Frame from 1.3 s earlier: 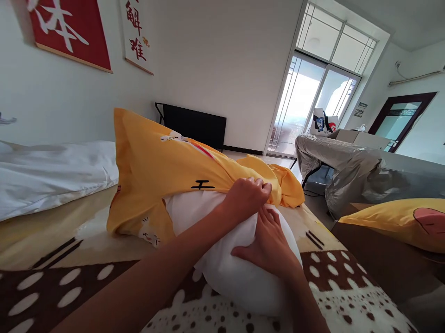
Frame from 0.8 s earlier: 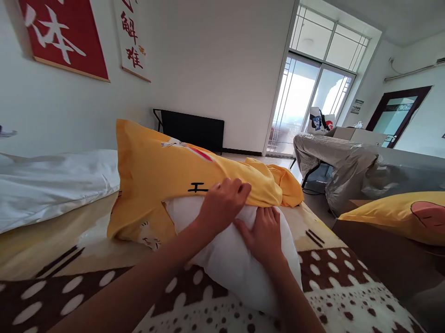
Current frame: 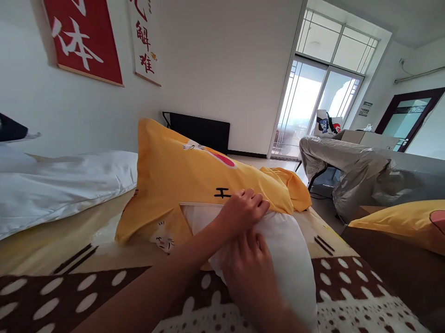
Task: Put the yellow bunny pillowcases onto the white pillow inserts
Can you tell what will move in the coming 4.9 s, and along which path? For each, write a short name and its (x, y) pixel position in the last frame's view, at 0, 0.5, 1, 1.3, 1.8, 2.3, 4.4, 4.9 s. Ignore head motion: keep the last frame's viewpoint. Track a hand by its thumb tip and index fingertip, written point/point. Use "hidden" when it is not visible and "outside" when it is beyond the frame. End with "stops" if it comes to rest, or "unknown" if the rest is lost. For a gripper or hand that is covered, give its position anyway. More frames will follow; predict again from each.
yellow bunny pillowcase: (202, 176) (207, 175) (209, 174) (208, 175) (221, 169) hidden hidden hidden
white pillow insert: (268, 250) (250, 260) (250, 269) (251, 276) (243, 268) (253, 221) hidden (175, 289)
left hand: (253, 201)/(255, 207) (260, 205)/(259, 209) (280, 213)/(280, 221) (277, 214)/(279, 220) (256, 184)/(252, 191) unknown
right hand: (230, 258)/(232, 233) (264, 258)/(273, 237) (236, 261)/(249, 228) (230, 255)/(243, 217) (254, 263)/(275, 204) unknown

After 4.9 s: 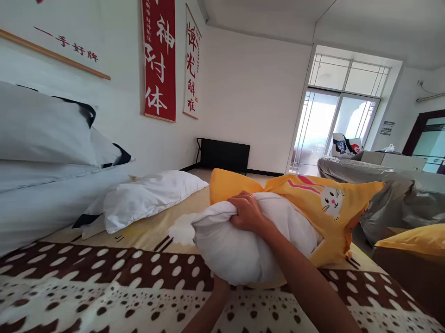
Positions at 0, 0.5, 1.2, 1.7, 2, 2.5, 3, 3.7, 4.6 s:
yellow bunny pillowcase: hidden hidden (290, 204) (285, 197) (282, 194) (277, 190) (266, 198) stops
white pillow insert: (254, 242) (249, 243) (257, 241) (247, 255) (251, 258) (245, 249) (242, 245) (237, 237) (270, 230)
right hand: (232, 217)/(228, 215) (239, 239)/(228, 221) (233, 259)/(235, 264) (255, 246)/(259, 253) (251, 235)/(253, 238) (247, 217)/(248, 221) (250, 242)/(245, 220) (242, 238)/(238, 224) (239, 239)/(229, 227)

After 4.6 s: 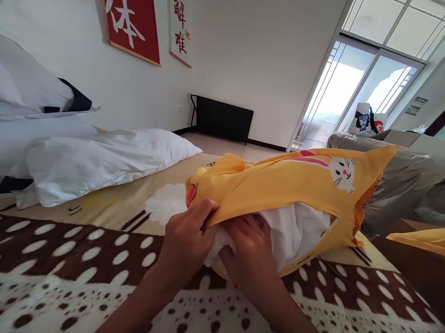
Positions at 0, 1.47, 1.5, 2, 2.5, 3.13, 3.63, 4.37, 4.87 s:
yellow bunny pillowcase: (282, 185) (268, 182) (267, 181) (266, 176) (269, 201) (278, 199) (291, 201) (279, 191) (293, 196)
white pillow insert: (282, 233) (291, 222) (291, 222) (269, 225) (275, 269) (285, 266) (266, 244) (264, 231) (281, 268)
left hand: (209, 215)/(215, 217) (234, 238)/(224, 260) (229, 235)/(221, 255) (220, 219)/(217, 233) (235, 267)/(231, 287) (283, 254)/(290, 237) (255, 209)/(258, 196) (228, 210)/(233, 190) (229, 227)/(235, 221)
right hand: (231, 240)/(216, 221) (221, 234)/(217, 231) (223, 238)/(217, 233) (259, 234)/(250, 210) (327, 205)/(321, 193) (301, 230)/(307, 243) (288, 235)/(295, 246) (288, 211)/(290, 215) (319, 219)/(336, 238)

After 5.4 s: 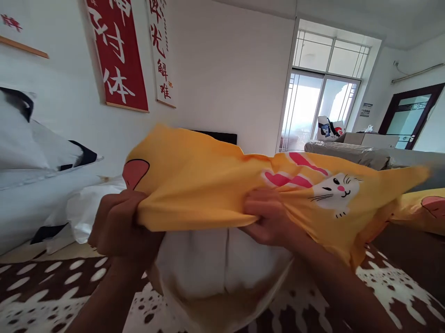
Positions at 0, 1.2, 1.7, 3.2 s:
yellow bunny pillowcase: (236, 190) (227, 248) (235, 256) (234, 255)
white pillow insert: (222, 264) (219, 214) (227, 208) (226, 216)
left hand: (150, 205)/(152, 208) (187, 238)/(186, 237) (184, 218)/(175, 232) (217, 224)/(208, 229)
right hand: (239, 220)/(265, 225) (261, 207)/(265, 214) (275, 191)/(284, 206) (264, 211)/(271, 218)

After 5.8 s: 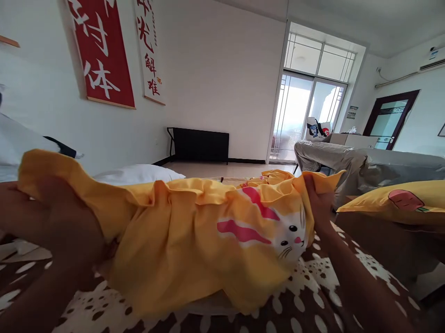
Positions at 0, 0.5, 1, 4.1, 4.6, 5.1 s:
yellow bunny pillowcase: (202, 240) (189, 215) (192, 218) (200, 213) (210, 218) (220, 218)
white pillow insert: (209, 303) (155, 272) (170, 268) (171, 276) (161, 276) (172, 273)
right hand: (304, 179)/(302, 182) (307, 166)/(307, 177) (311, 176)/(314, 177) (163, 145)/(179, 148) (167, 104)/(187, 140) (153, 156)/(184, 171)

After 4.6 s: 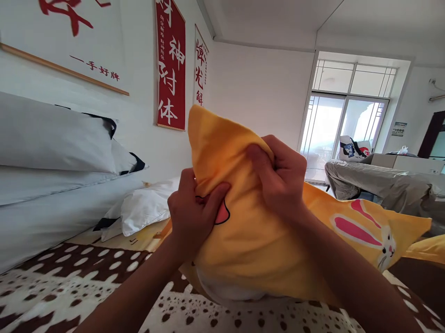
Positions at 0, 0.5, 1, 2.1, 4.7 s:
yellow bunny pillowcase: (268, 240) (269, 240) (263, 236) (259, 237) (243, 241)
white pillow insert: (233, 289) (231, 287) (209, 291) (204, 293) (210, 287)
right hand: (250, 146)/(256, 170) (221, 178)/(238, 190) (176, 199)/(187, 209) (161, 214)/(171, 221) (374, 210)/(359, 206)

